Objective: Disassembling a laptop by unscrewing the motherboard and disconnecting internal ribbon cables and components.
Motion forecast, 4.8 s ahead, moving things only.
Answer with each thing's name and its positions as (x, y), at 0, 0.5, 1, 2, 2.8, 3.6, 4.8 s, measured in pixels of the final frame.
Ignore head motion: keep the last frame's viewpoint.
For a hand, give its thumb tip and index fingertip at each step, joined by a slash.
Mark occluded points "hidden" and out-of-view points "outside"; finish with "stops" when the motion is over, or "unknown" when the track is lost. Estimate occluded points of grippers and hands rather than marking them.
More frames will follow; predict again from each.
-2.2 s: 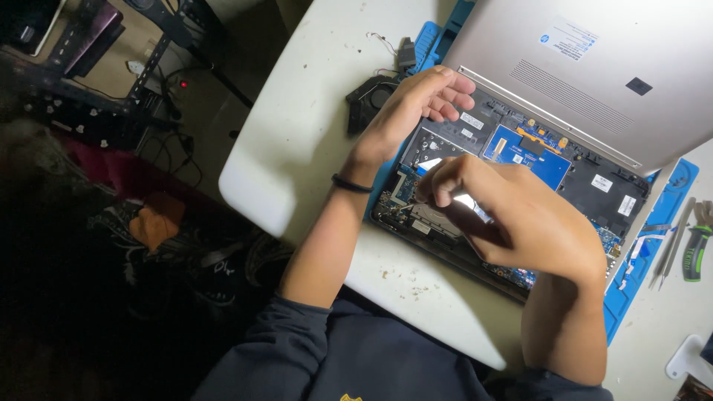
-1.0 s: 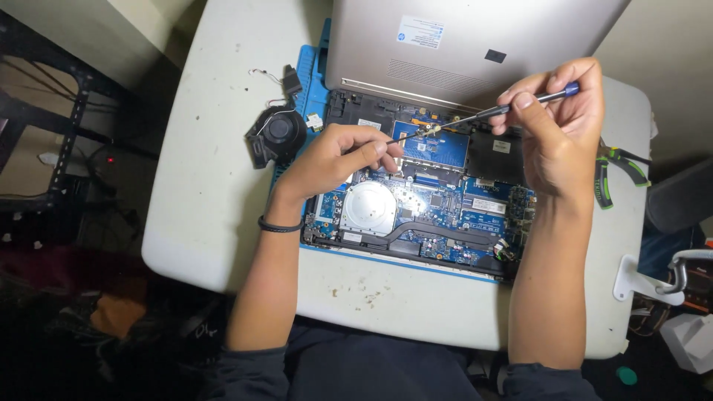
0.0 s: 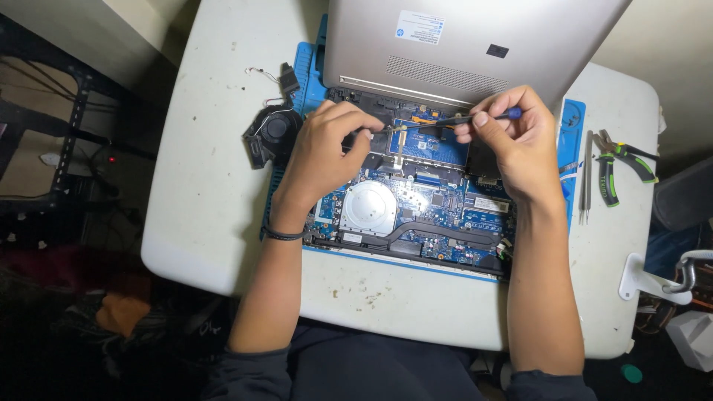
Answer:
screwdriver with black handle and blue cap: (457, 120) (474, 137) (534, 138) (422, 155) (300, 171) (293, 193) hidden
left hand: (365, 130)/(382, 131) (338, 130)/(357, 129) (353, 121)/(354, 92) (418, 137)/(427, 146) (262, 83)/(308, 105) (300, 91)/(324, 105) (346, 105)/(337, 102)
right hand: (478, 112)/(494, 111) (474, 140)/(475, 134) (550, 141)/(542, 140) (432, 171)/(431, 161) (298, 164)/(309, 140) (327, 159)/(328, 155) (500, 129)/(494, 124)

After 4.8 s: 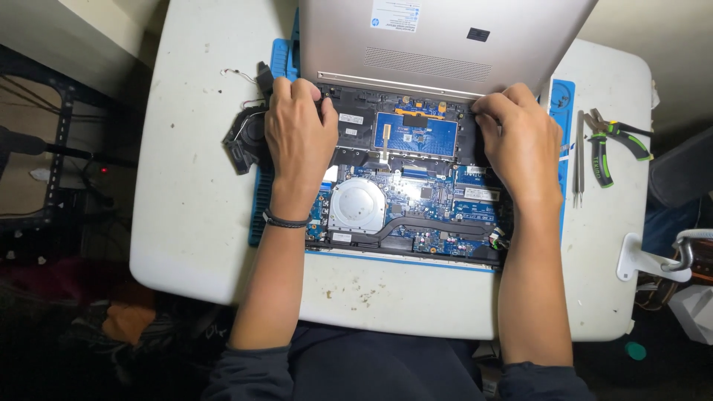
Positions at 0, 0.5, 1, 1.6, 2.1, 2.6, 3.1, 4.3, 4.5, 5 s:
left hand: (325, 101)/(315, 99) (321, 98)/(317, 104) (320, 95)/(315, 101) (316, 93)/(313, 101) (308, 88)/(295, 60) (264, 73)/(300, 60) (225, 70)/(317, 90) (241, 68)/(320, 89) (303, 85)/(318, 90) (326, 112)/(319, 85)
right hand: (484, 116)/(478, 111) (482, 110)/(484, 112) (452, 106)/(457, 104) (367, 87)/(373, 92) (368, 86)/(374, 89) (361, 91)/(367, 81) (365, 92)/(364, 77) (360, 88)/(358, 74) (357, 91)/(356, 80) (358, 96)/(360, 91)

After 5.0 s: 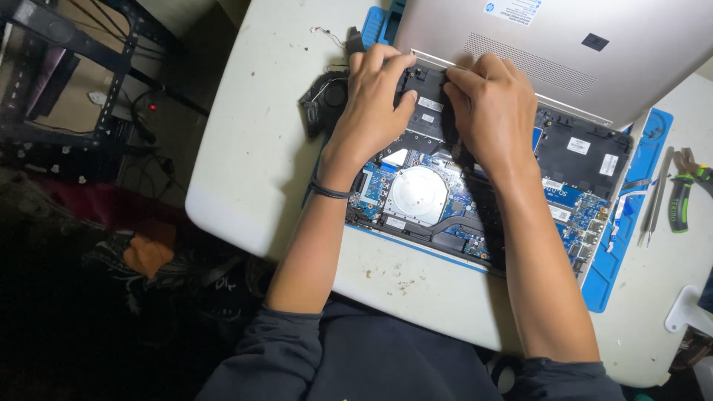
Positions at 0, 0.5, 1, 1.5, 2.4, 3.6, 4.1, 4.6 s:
small blue circuit board: (372, 187) (372, 187) (372, 193) (375, 189) (445, 131) (429, 106) (434, 102) (450, 113)
left hand: (413, 92)/(413, 62) (394, 79)/(412, 69) (387, 74)/(410, 66) (387, 69)/(408, 66) (446, 119)/(449, 120) (424, 100)/(425, 96) (435, 103)/(422, 102) (448, 116)/(437, 115)
right hand: (449, 82)/(452, 77) (397, 177)/(382, 158) (398, 176)/(371, 174) (372, 168)/(366, 176) (471, 122)/(466, 102) (413, 137)/(450, 74) (419, 137)/(456, 88) (471, 102)/(478, 102)

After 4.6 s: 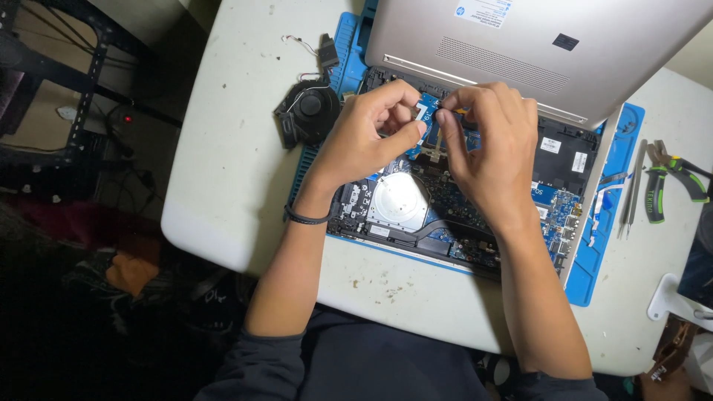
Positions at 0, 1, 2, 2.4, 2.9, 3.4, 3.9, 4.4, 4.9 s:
small blue circuit board: (424, 120) (335, 111) (329, 112) stops
left hand: (422, 124)/(410, 124) (287, 62)/(310, 54) (369, 96)/(371, 88) (405, 146)/(409, 162) (425, 182)/(422, 172) (418, 182)/(432, 166) (425, 180)/(440, 168) stops
right hand: (443, 109)/(450, 109) (351, 98)/(351, 105) (421, 123)/(416, 123) (455, 193)/(450, 171) (487, 191)/(490, 185) (493, 186)/(497, 188) (508, 178)/(499, 181) (545, 180)/(538, 183) (547, 185)/(536, 180)

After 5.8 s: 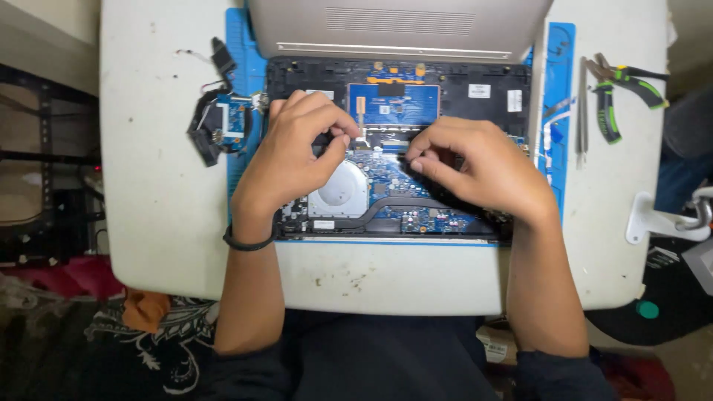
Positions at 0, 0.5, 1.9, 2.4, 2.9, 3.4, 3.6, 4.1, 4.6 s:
screwdriver with black handle and blue cap: (262, 127) (262, 127) (257, 158) (544, 133) (601, 137) (586, 179) (584, 172) (567, 186) (573, 188)
left hand: (344, 143)/(355, 142) (243, 96)/(271, 98) (257, 110)/(255, 106) (320, 107)/(331, 104) (484, 222)/(486, 199) (492, 213)/(490, 209) (485, 227)/(482, 226) (498, 226)/(495, 219) (495, 227)/(481, 228)
right hand: (413, 163)/(408, 160) (334, 193)/(329, 190) (246, 218)/(239, 213) (616, 140)/(634, 115) (665, 112)/(620, 104) (651, 156)/(620, 160) (647, 145)/(621, 149) (615, 172)/(577, 186) (614, 178)/(586, 189)

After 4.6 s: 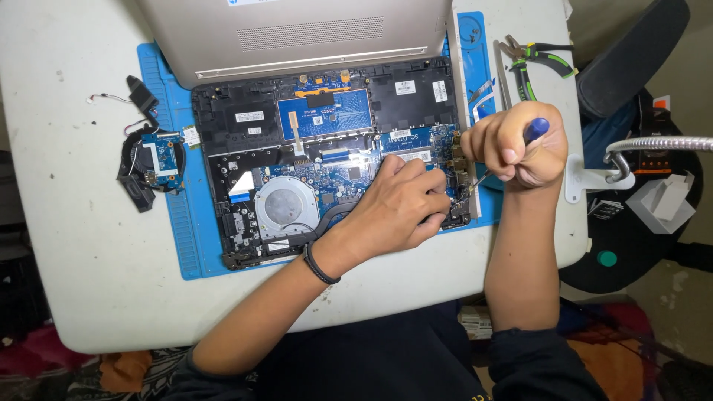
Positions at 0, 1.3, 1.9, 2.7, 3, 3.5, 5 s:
screwdriver with black handle and blue cap: (501, 163) (509, 161) (512, 181) (517, 173) (516, 172) (504, 158) (530, 101)
left hand: (443, 213)/(432, 217) (498, 183)/(497, 175) (513, 188)/(490, 184) (517, 187)/(492, 179) (518, 188)/(493, 177) (498, 174)/(469, 176) (412, 175)/(415, 175)
right hand: (528, 148)/(510, 162) (588, 167)/(529, 137) (555, 184)/(556, 185) (560, 183)/(569, 163) (576, 179)/(551, 163) (530, 145)/(529, 131) (593, 66)/(622, 31)

